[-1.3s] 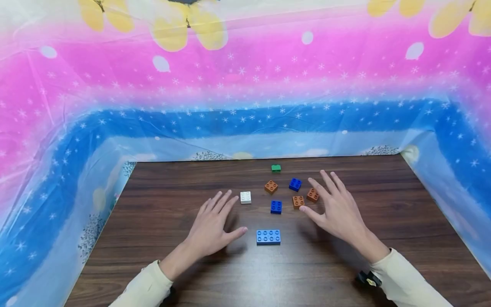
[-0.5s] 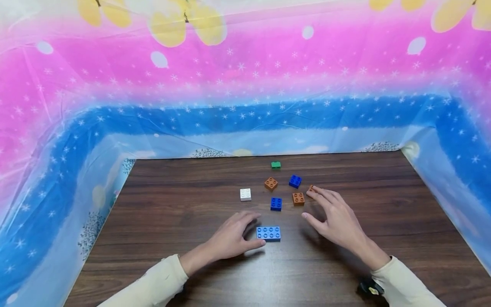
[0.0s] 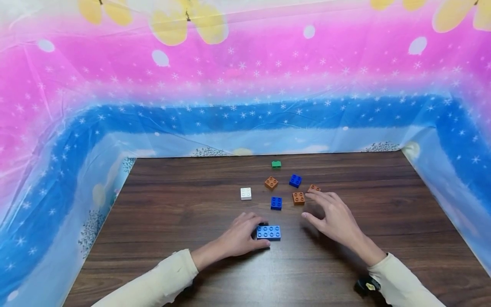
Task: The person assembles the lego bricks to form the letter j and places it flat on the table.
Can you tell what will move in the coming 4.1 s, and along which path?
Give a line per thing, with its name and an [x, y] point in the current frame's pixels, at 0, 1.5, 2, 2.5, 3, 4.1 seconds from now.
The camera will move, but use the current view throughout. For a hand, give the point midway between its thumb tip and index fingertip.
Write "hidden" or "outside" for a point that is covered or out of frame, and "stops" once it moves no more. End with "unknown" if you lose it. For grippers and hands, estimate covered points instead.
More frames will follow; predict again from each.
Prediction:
long light blue lego brick: [269, 233] [276, 229] [279, 227] stops
left hand: [264, 228] [273, 225] [275, 223] stops

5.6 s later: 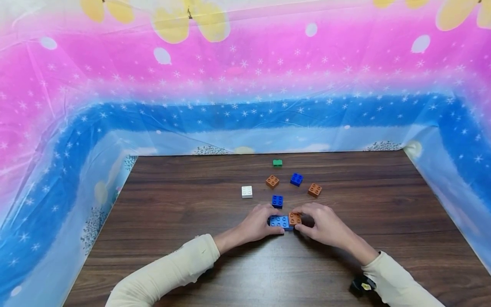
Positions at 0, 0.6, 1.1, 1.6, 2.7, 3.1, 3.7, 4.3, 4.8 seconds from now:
left hand: [278, 220] [278, 220] [278, 220] [279, 220] [278, 220] [278, 220] [278, 220] [264, 212] [251, 194]

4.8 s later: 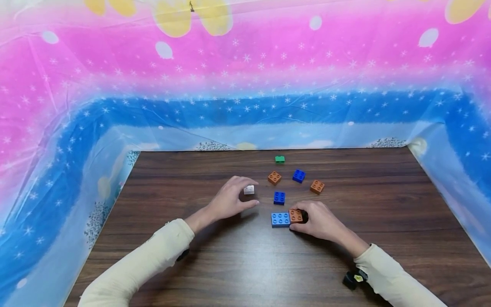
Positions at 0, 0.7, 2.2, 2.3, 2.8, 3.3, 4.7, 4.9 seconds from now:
white square lego brick: [249, 188] [249, 188] [246, 186] [247, 186] [252, 193] [260, 201] [271, 216] [271, 216]
left hand: [253, 191] [247, 185] [245, 184] [246, 185] [252, 191] [258, 199] [270, 214] [270, 214]

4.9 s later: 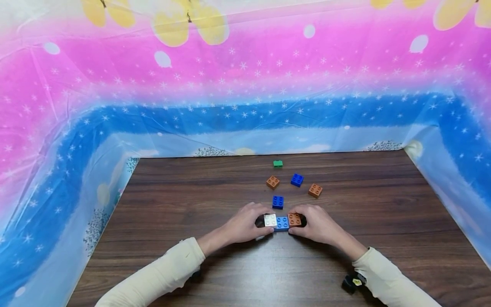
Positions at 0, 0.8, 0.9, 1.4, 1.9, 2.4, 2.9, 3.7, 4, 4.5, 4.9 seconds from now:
left hand: [269, 218] [269, 218] [269, 219] [269, 219] [269, 219] [279, 220] [283, 218] stops
right hand: [282, 219] [282, 219] [282, 219] [282, 219] [281, 219] [283, 218] [296, 210] [308, 190] stops

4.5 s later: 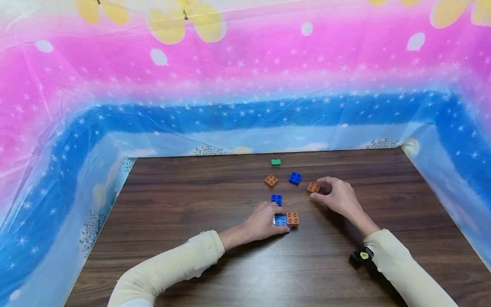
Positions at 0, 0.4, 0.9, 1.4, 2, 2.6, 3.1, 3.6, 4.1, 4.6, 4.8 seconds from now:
orange square lego brick: [313, 188] [313, 188] [314, 188] [312, 188] [308, 191] [302, 198] [298, 205] [296, 212] stops
right hand: [306, 187] [306, 187] [307, 188] [305, 186] [299, 190] [294, 196] [291, 203] [288, 209] stops

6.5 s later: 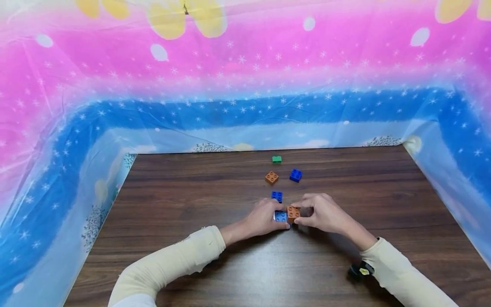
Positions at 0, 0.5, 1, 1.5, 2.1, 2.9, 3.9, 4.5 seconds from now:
dark blue square lego brick: [277, 196] [277, 196] [277, 196] [277, 196] [277, 196] [277, 196] [280, 194] [288, 191]
right hand: [285, 211] [284, 211] [286, 210] [294, 202] [285, 192] [274, 194] [274, 192] [282, 189]

